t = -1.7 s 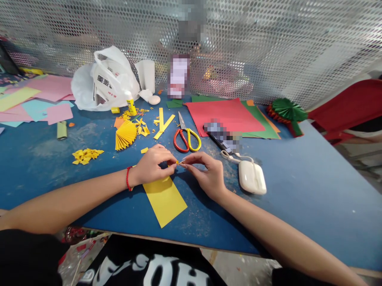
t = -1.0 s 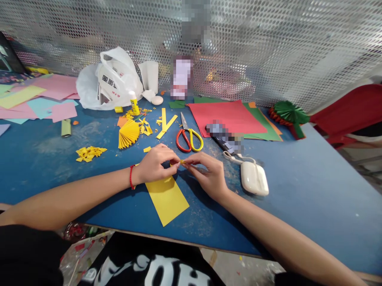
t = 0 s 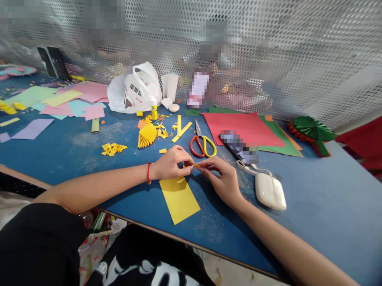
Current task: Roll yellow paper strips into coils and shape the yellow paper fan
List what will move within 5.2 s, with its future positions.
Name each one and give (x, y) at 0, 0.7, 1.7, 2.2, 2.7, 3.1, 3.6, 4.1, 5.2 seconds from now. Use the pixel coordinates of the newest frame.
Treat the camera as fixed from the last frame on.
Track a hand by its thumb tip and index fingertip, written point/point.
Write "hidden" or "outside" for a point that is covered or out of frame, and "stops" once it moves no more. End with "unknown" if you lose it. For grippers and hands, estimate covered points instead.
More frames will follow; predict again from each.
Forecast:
right hand: (200, 167)/(197, 167) (199, 167)/(196, 166) (201, 165)/(203, 164) (201, 166)/(196, 165) (200, 167)/(197, 167) (199, 166)/(198, 166) (199, 165)/(199, 165) (199, 166)/(197, 166) (193, 114)/(192, 106)

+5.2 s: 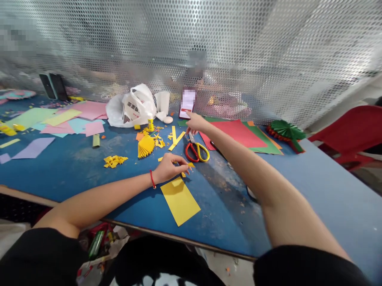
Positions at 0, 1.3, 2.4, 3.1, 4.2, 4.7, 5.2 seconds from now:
black smartphone: (227, 152) (227, 152) (227, 152) (227, 152) hidden (228, 151) (223, 145)
right hand: (186, 126)/(185, 119) (185, 119)/(187, 105) (185, 118)/(187, 105) (186, 120)/(187, 107) (192, 127)/(196, 126) (223, 154)/(228, 145) (224, 156)/(223, 136)

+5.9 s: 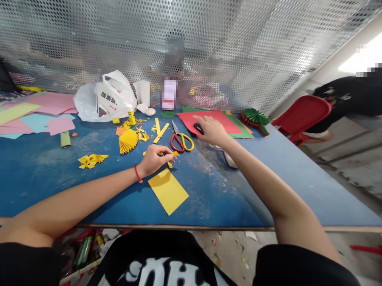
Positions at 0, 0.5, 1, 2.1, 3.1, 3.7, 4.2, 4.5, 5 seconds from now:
black smartphone: (199, 128) (208, 132) stops
left hand: (174, 156)/(174, 161) (172, 149)/(172, 153) (174, 152)/(175, 156) (173, 153)/(174, 155) (172, 154)/(173, 159) (172, 155)/(173, 160) (173, 157)/(172, 162) (174, 158)/(173, 162) (172, 154)/(173, 158)
right hand: (197, 136)/(195, 118) (180, 148)/(179, 145) (175, 152)/(175, 152) (177, 151)/(184, 146) (177, 151)/(188, 146) (176, 155)/(185, 150) (175, 156)/(184, 151) (175, 157)/(182, 151) (177, 153)/(177, 151)

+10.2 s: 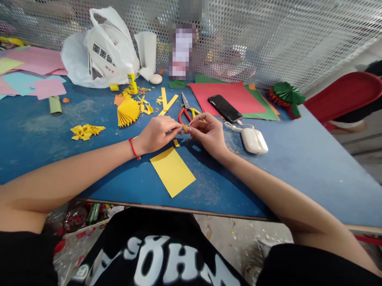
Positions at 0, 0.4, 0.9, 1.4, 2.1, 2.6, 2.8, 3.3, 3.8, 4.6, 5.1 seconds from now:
right hand: (185, 129)/(194, 125) (187, 125)/(192, 124) (188, 126)/(188, 125) (188, 126)/(191, 124) (186, 128)/(188, 127) stops

